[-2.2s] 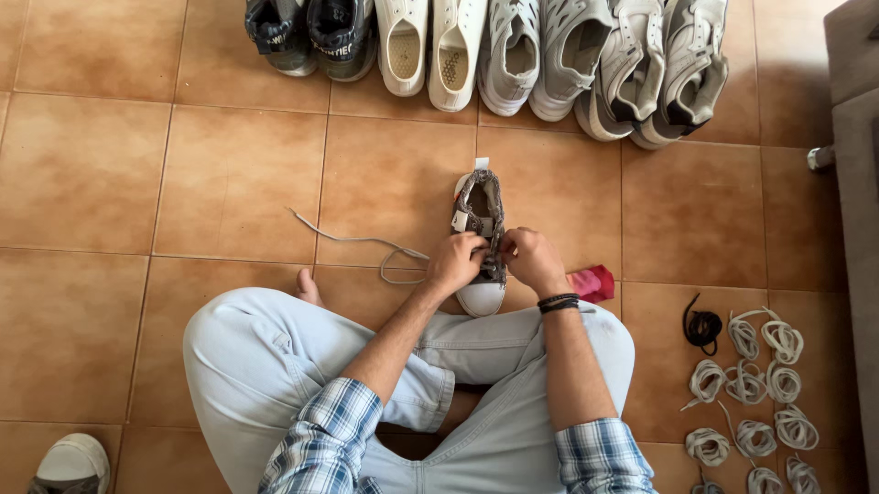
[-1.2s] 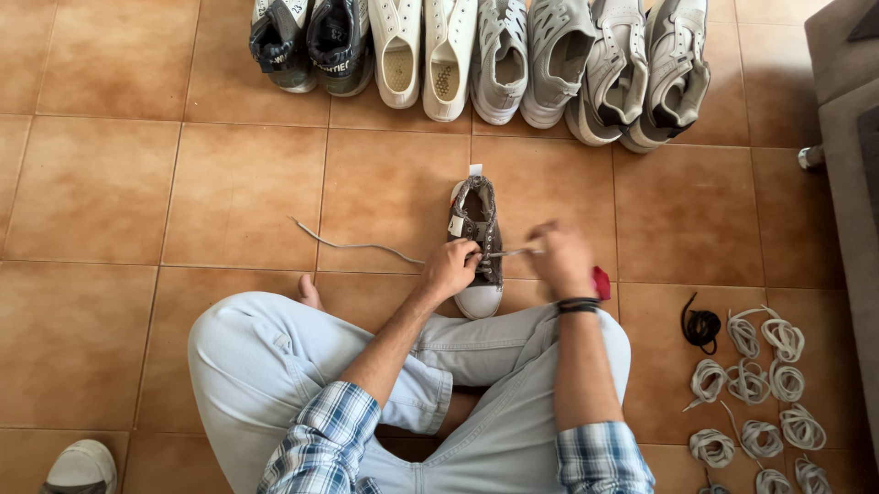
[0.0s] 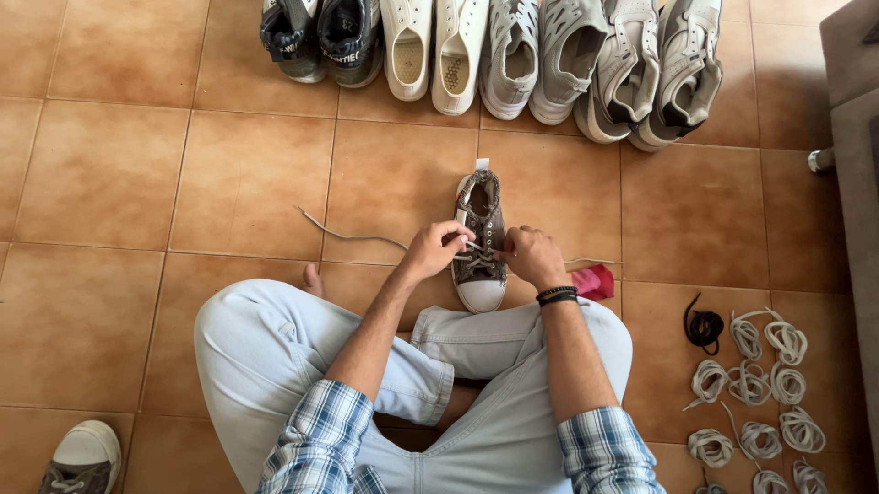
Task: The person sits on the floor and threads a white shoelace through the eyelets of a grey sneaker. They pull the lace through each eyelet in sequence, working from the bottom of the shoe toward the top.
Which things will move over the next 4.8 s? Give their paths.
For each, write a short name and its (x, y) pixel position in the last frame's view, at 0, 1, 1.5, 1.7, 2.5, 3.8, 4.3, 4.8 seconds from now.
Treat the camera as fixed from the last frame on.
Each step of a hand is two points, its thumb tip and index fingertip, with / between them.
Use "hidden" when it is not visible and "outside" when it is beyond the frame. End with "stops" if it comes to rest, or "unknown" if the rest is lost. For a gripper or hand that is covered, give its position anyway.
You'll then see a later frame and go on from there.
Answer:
left hand: (466, 238)/(471, 237) (460, 238)/(464, 234) (464, 250)/(448, 251) (451, 237)/(439, 234) (455, 239)/(450, 246) (353, 194)/(332, 172) (576, 263)/(579, 257) (541, 265)/(554, 236)
right hand: (497, 256)/(511, 251) (511, 235)/(524, 235) (494, 245)/(508, 243) (495, 244)/(507, 242) (490, 245)/(498, 245) (666, 257)/(642, 270) (661, 282)/(650, 296) (777, 297)/(729, 309)

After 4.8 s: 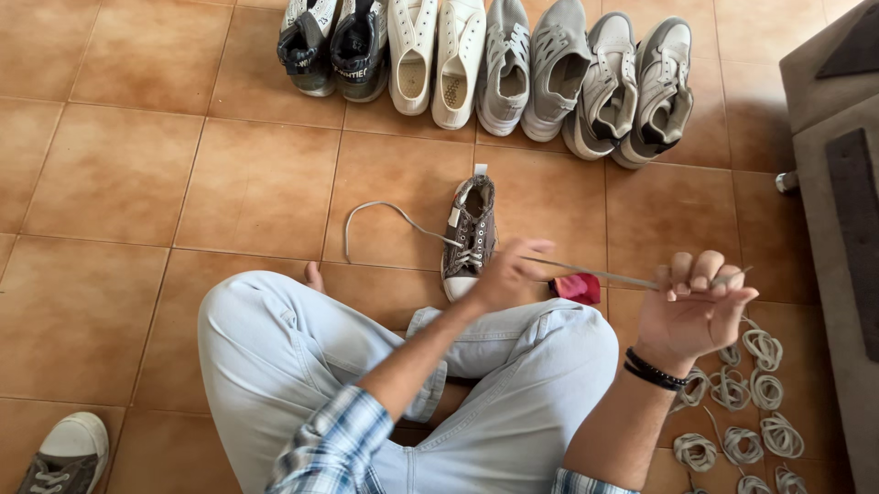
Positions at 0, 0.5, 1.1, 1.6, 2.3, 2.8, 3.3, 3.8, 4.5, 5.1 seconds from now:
left hand: (535, 273)/(547, 245) (471, 251)/(458, 231) (465, 245)/(448, 214) (454, 229)/(456, 200) (453, 229)/(460, 224) (457, 245)/(448, 239) (459, 242)/(452, 240) (397, 227)/(386, 212) (449, 242)/(436, 240) (443, 240)/(435, 239)
right hand: (747, 289)/(705, 301) (505, 222)/(502, 216) (480, 236)/(480, 227) (480, 235)/(480, 230) (474, 239)/(470, 236) (472, 243)/(468, 235) (472, 245)/(469, 235) (470, 239)/(470, 237) (501, 234)/(497, 248) (509, 245)/(512, 251)

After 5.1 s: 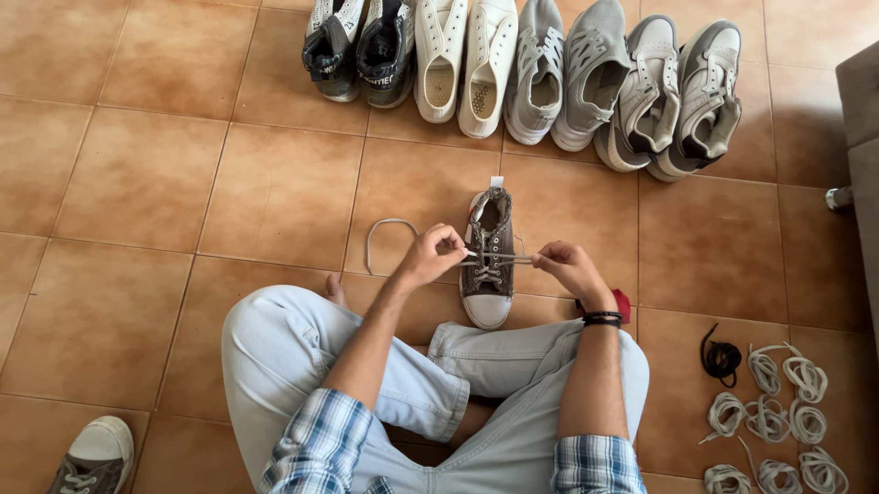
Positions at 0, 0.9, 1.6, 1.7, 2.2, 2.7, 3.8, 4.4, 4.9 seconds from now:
left hand: (466, 251)/(458, 250) (480, 260)/(466, 255) (468, 252)/(456, 251) (463, 249)/(453, 249) (430, 237)/(424, 229) (471, 257)/(462, 255) (462, 251)/(457, 252) (470, 256)/(464, 250) (471, 256)/(466, 250)
right hand: (535, 257)/(537, 263) (502, 267)/(509, 262) (506, 267)/(507, 259) (505, 268)/(506, 260) (498, 264)/(498, 256) (490, 265)/(495, 264) (496, 260)/(494, 258) (498, 248)/(484, 219) (503, 264)/(489, 251)

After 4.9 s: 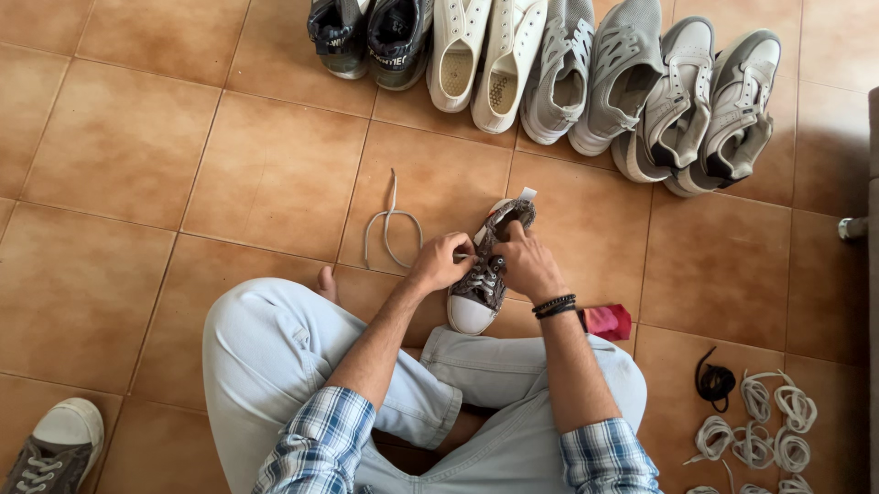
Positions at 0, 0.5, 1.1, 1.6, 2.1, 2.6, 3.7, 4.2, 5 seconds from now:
white shoelace: (483, 277) (480, 276) (484, 279) (492, 281) (491, 281) (497, 270) (448, 307) (416, 318) (492, 288)
left hand: (474, 260)/(469, 252) (474, 258)/(469, 252) (476, 261)/(473, 254) (481, 262)/(475, 258) (479, 260)/(476, 258) (465, 246)/(463, 240) (433, 295)/(445, 311) (405, 274)/(415, 261) (475, 285)/(478, 283)
right hand: (506, 270)/(492, 256) (496, 275)/(487, 261) (503, 264)/(499, 262) (509, 271)/(503, 265) (506, 276)/(500, 267) (525, 252)/(517, 239) (464, 291)/(467, 284) (411, 315)/(417, 311) (536, 249)/(535, 244)

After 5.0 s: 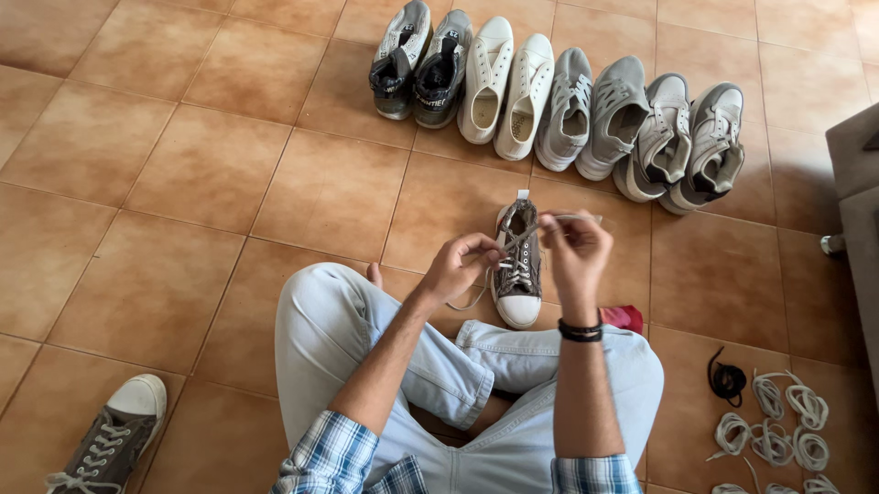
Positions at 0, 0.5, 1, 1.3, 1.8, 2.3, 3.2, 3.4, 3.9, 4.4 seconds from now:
grey sneaker with white toe cap: (518, 262) (518, 262) (518, 262) (519, 260) (518, 260) (517, 258) (520, 254) (522, 253) (528, 252) (530, 249)
white shoelace: (512, 255) (515, 264) (518, 272) (515, 271) (521, 276) (521, 278) (525, 269) (524, 271) stops
left hand: (498, 256)/(500, 257) (519, 256)/(521, 235) (511, 259)/(509, 258) (515, 260)/(513, 256) (519, 260)/(516, 258) (521, 266)/(519, 260) (520, 263)/(518, 261) (520, 263)/(517, 260) (516, 264)/(516, 261) (513, 258)/(515, 255)
right hand: (547, 217)/(546, 214) (521, 244)/(527, 242) (533, 254)/(534, 233) (526, 254)/(530, 243) (533, 255)/(533, 248) (532, 256)/(531, 248) (612, 249)/(617, 251) (564, 257)/(572, 247) (560, 259)/(566, 258) (526, 264)/(537, 265)

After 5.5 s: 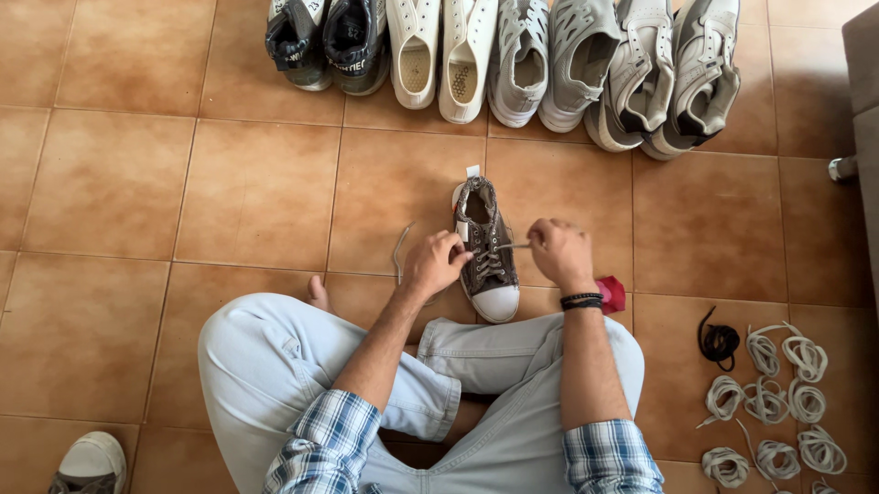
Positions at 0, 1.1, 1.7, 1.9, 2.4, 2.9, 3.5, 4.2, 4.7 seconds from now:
grey sneaker with white toe cap: (485, 248) (470, 255) (468, 262) (468, 262) (468, 262) (468, 262) (475, 239) stops
white shoelace: (486, 258) (476, 261) (481, 259) (478, 257) (510, 252) (504, 251) (476, 245) stops
left hand: (470, 255)/(459, 254) (451, 246)/(444, 245) (446, 244)/(448, 257) (437, 237)/(441, 247) (524, 258)/(528, 251) (493, 227)/(489, 209) (454, 219)/(469, 202) (457, 219)/(464, 212) (463, 229)/(457, 223)
right hand: (531, 231)/(532, 233) (497, 256)/(503, 254) (517, 255)/(519, 258) (540, 256)/(537, 267) (562, 252)/(556, 261) (536, 231)/(552, 212) (502, 228)/(507, 227) (482, 226)/(476, 223) (477, 225)/(479, 218)

